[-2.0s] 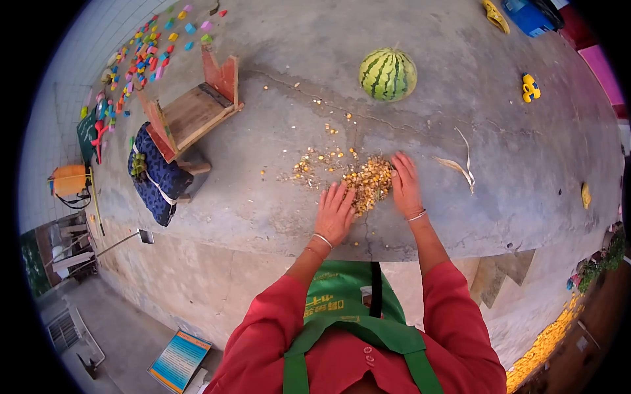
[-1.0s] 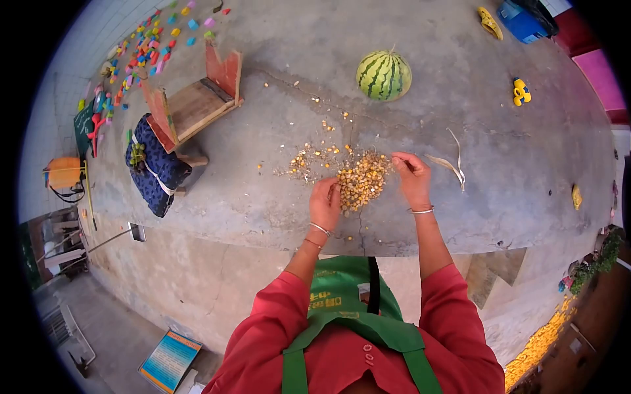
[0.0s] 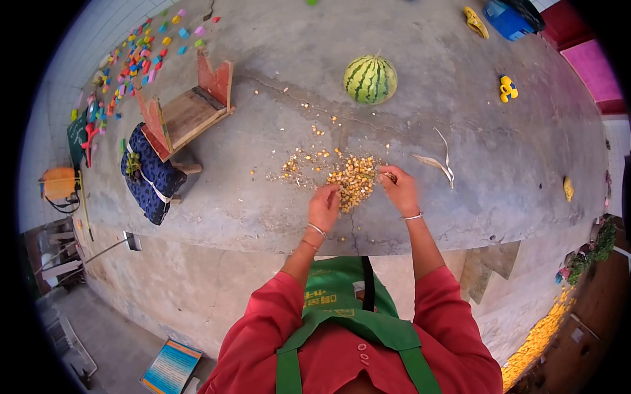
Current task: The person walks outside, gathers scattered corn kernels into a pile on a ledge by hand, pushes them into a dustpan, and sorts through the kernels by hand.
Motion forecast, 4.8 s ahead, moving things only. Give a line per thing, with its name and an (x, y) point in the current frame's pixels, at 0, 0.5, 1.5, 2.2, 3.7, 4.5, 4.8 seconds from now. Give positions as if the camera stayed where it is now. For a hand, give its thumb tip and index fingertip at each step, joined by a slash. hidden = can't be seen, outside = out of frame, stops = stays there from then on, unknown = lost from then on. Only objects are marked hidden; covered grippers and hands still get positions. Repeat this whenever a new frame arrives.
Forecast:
pile of yellow corn kernels: (354, 179) (354, 179) (354, 179) (338, 191) (349, 171) (319, 198) (319, 198)
small clump of brown corn debris: (390, 177) (389, 174) hidden (449, 199) (449, 199) (449, 199) hidden
left hand: (337, 193)/(337, 188) (336, 197)/(337, 192) (287, 177)/(282, 168) (299, 185)/(298, 182) (331, 176)/(335, 168) (154, 284)/(154, 280) (136, 311)/(135, 308)
right hand: (381, 176)/(382, 171) (381, 173)/(381, 170) (435, 187)/(441, 173) (340, 186)/(335, 178) (343, 174)/(338, 169) (148, 284)/(148, 281) (127, 301)/(127, 300)

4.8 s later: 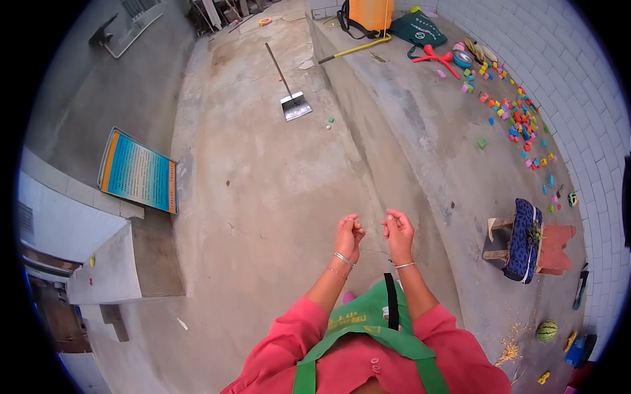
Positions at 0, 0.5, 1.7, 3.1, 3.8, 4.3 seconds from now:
long-handled metal dustpan: (296, 106) (296, 106) (295, 94) (265, 223) (356, 323) (452, 329)
left hand: (353, 219)/(357, 216) (269, 119)/(272, 118) (242, 54)/(244, 54) (219, 139)/(217, 142) (349, 333)/(351, 325) (499, 370)/(490, 365)
right hand: (391, 216)/(388, 212) (291, 91)/(290, 91) (264, 45)/(268, 45) (221, 150)/(229, 159) (341, 305)/(352, 309) (448, 357)/(460, 355)

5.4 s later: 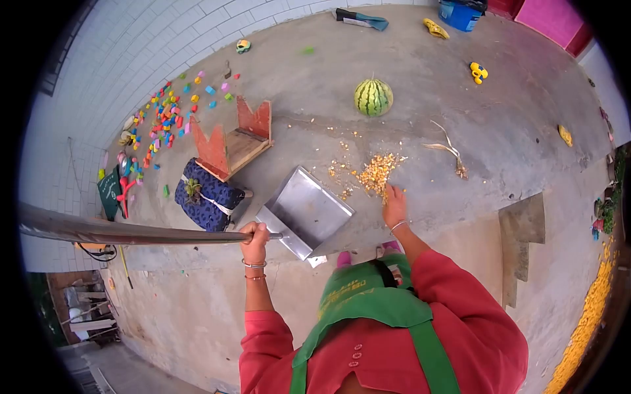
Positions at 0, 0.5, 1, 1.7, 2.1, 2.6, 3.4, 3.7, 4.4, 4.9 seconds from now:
pile of yellow corn kernels: (376, 173) (354, 173) (338, 185) (337, 183) (337, 185) (338, 188) (321, 206) (326, 202) (335, 194) (337, 189)
long-handled metal dustpan: (306, 212) (323, 205) (314, 212) stops
left hand: (264, 224)/(260, 240) (285, 222)/(280, 239) (310, 240)/(299, 245) (338, 200)/(322, 187) unknown
right hand: (389, 205)/(389, 185) (385, 170)/(379, 154) (343, 191)/(329, 181) (333, 164)/(324, 159) (282, 141)/(274, 140) (275, 138)/(270, 138) (253, 178)/(250, 179) (258, 175)/(255, 176) (265, 166)/(264, 167) (308, 134)/(298, 134)

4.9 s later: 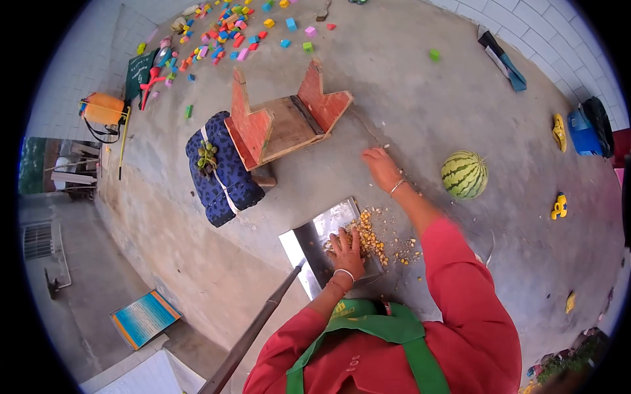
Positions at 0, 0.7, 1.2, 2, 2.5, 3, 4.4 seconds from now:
pile of yellow corn kernels: (364, 238) (365, 241) (354, 247) (339, 246) (341, 245) (343, 248) (342, 251)
left hand: (364, 260)/(354, 230) (351, 260)/(344, 233) (340, 268)/(335, 241) (361, 279)/(363, 262) (357, 282)/(356, 267) (352, 281)/(352, 268) (371, 296)/(372, 292)
right hand: (373, 166)/(363, 158) (356, 251)/(349, 238) (387, 259)/(385, 243) (427, 285)/(435, 274) (383, 268)/(387, 255) (388, 292)/(389, 284) (451, 290)/(457, 285)

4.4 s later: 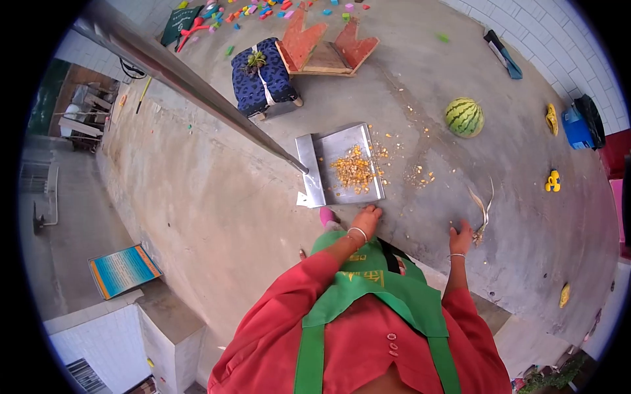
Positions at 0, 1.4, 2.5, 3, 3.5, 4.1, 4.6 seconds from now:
left hand: (376, 219)/(378, 215) (372, 171)/(367, 167) outside outside (258, 354)/(260, 352) (293, 224)/(304, 220) (326, 184)/(333, 183)
right hand: (454, 227)/(460, 222) (379, 165)/(376, 157) outside/(262, 392) outside outside outside (394, 193)/(395, 183)

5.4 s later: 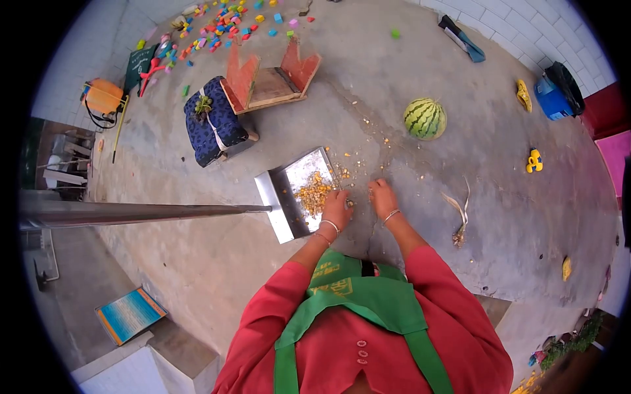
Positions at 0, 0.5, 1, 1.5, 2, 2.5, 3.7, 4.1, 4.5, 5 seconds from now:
left hand: (350, 210)/(347, 193) (348, 199)/(350, 194) (316, 192)/(317, 188) (325, 189)/(327, 180) (327, 187)/(330, 181) (323, 171)/(325, 164) (334, 170)/(337, 165) (352, 179)/(355, 171) (341, 181)/(343, 175) (330, 192)/(332, 184)
right hand: (371, 196)/(371, 185) (368, 194)/(367, 191) (345, 183)/(343, 167) (347, 183)/(345, 179) (342, 197)/(343, 190) (348, 158)/(345, 149) (373, 124)/(373, 121) (387, 139)/(388, 136) (392, 152)/(391, 147) (383, 168)/(383, 165)

